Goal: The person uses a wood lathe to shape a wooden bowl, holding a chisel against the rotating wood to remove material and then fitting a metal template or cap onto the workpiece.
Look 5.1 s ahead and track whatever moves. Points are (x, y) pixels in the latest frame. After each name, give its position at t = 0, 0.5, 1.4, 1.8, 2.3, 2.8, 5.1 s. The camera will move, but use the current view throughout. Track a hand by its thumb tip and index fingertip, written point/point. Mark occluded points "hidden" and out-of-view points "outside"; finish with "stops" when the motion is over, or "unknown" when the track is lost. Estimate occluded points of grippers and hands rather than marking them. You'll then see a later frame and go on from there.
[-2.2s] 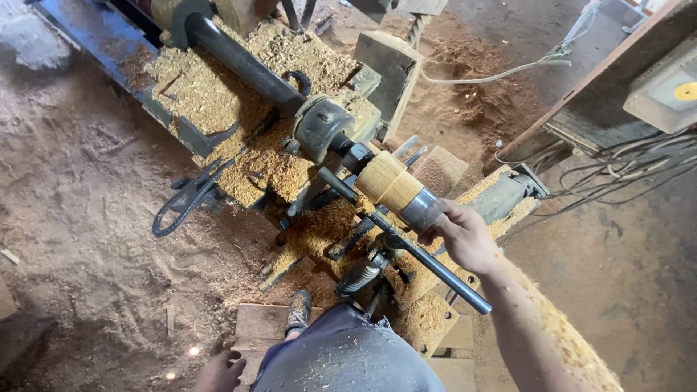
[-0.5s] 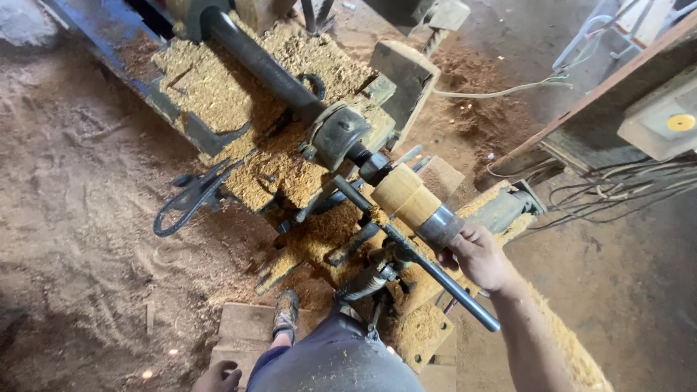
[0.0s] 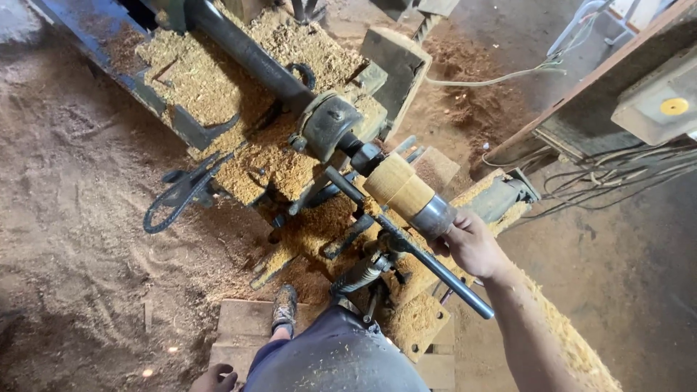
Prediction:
metal cylindrical cap: (433, 218) (431, 216) (452, 301) (420, 321) (439, 316) stops
dark flat turning chisel: (350, 236) (350, 236) (350, 236) (350, 236) (350, 236) (350, 236) (372, 212)
left hand: (235, 373)/(231, 369) (236, 373)/(233, 370) (234, 366)/(231, 363) (243, 347)/(241, 345) (210, 336)/(210, 334) (134, 347)/(145, 337) (354, 239)/(354, 219)
right hand: (434, 218)/(435, 243) (435, 223)/(435, 243) (470, 312)/(472, 326) (425, 327)/(426, 345) (424, 344)/(422, 370) (390, 352)/(394, 351) unknown

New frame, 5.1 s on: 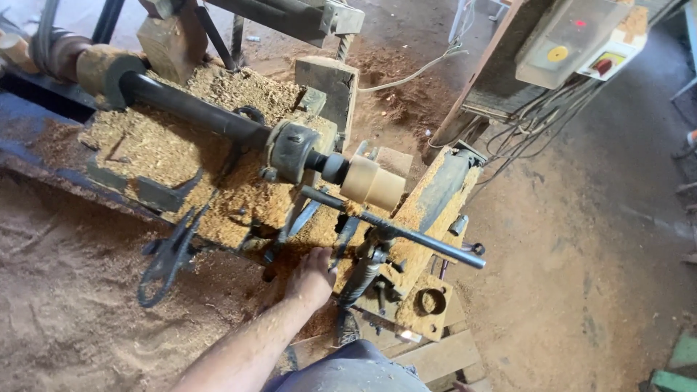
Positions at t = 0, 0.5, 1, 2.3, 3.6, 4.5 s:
dark flat turning chisel: (343, 242) (347, 259) (321, 350) (351, 307) (336, 307) (322, 308)
left hand: (336, 272)/(330, 253) (342, 280)/(340, 272) outside/(317, 386) (342, 344)/(344, 366) (341, 349)/(338, 368) (336, 346)/(332, 367)

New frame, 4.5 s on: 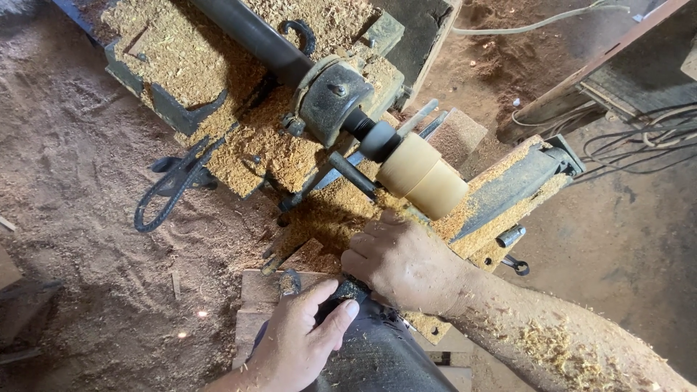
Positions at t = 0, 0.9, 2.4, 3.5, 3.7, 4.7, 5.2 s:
left hand: (351, 304)/(340, 323) (351, 302)/(334, 323) (351, 301)/(334, 323) (353, 304)/(347, 319) (355, 306)/(347, 322) (358, 310)/(352, 325) (351, 301)/(343, 278)

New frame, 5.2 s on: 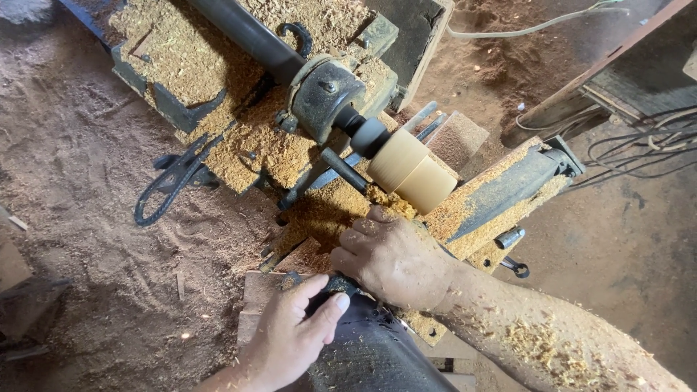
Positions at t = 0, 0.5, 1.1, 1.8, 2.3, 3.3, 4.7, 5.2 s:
dark flat turning chisel: (341, 285) (337, 283) (332, 283) (329, 284) (327, 284) (330, 284) (341, 293) (339, 290)
left hand: (345, 297)/(339, 277) (339, 293)/(332, 309) (334, 292)/(333, 299) (329, 292)/(326, 302) (332, 295)/(332, 294) (334, 296)/(320, 316) (344, 306)/(333, 324) (342, 301)/(331, 324)
right hand: (342, 256)/(352, 265) (334, 251)/(341, 261) (319, 257)/(332, 257) (319, 257)/(325, 256) (320, 256)/(329, 259) (326, 251)/(339, 260) (346, 262)/(358, 272) (329, 263)/(340, 263)

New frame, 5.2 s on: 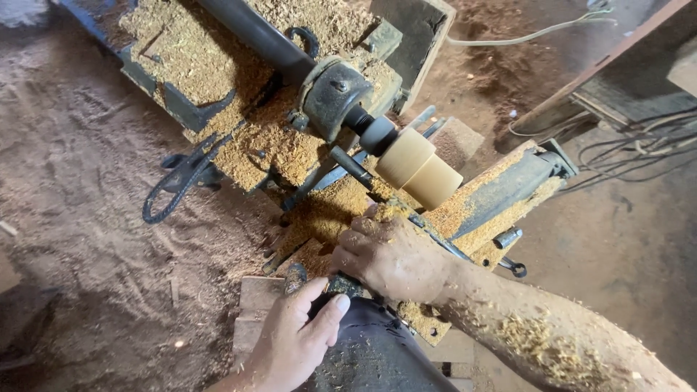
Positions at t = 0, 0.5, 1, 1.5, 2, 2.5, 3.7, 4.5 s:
left hand: (345, 297)/(334, 321) (345, 292)/(335, 307) (344, 290)/(334, 309) (343, 291)/(332, 312) (344, 294)/(332, 315) (345, 290)/(333, 313) (347, 294)/(333, 312) (347, 296)/(329, 317)
right hand: (333, 260)/(343, 260) (339, 257)/(346, 253) (348, 250)/(340, 244) (349, 244)/(351, 247) (355, 246)/(356, 251) (346, 248)/(355, 247) (360, 241)/(359, 240) (351, 246)/(350, 243)

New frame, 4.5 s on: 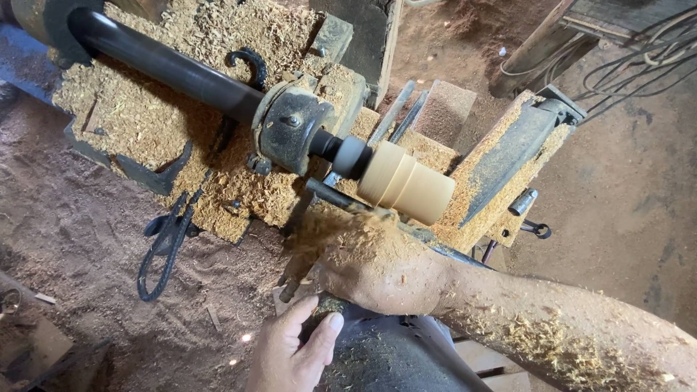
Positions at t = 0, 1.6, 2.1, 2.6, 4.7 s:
left hand: (337, 318)/(325, 342) (335, 319)/(332, 317) (335, 318)/(331, 327) (335, 319)/(333, 329) (335, 329)/(321, 352)
right hand: (325, 270)/(324, 265) (327, 259)/(337, 258) (315, 265)/(331, 269) (326, 264)/(334, 270) (355, 244)/(351, 241)

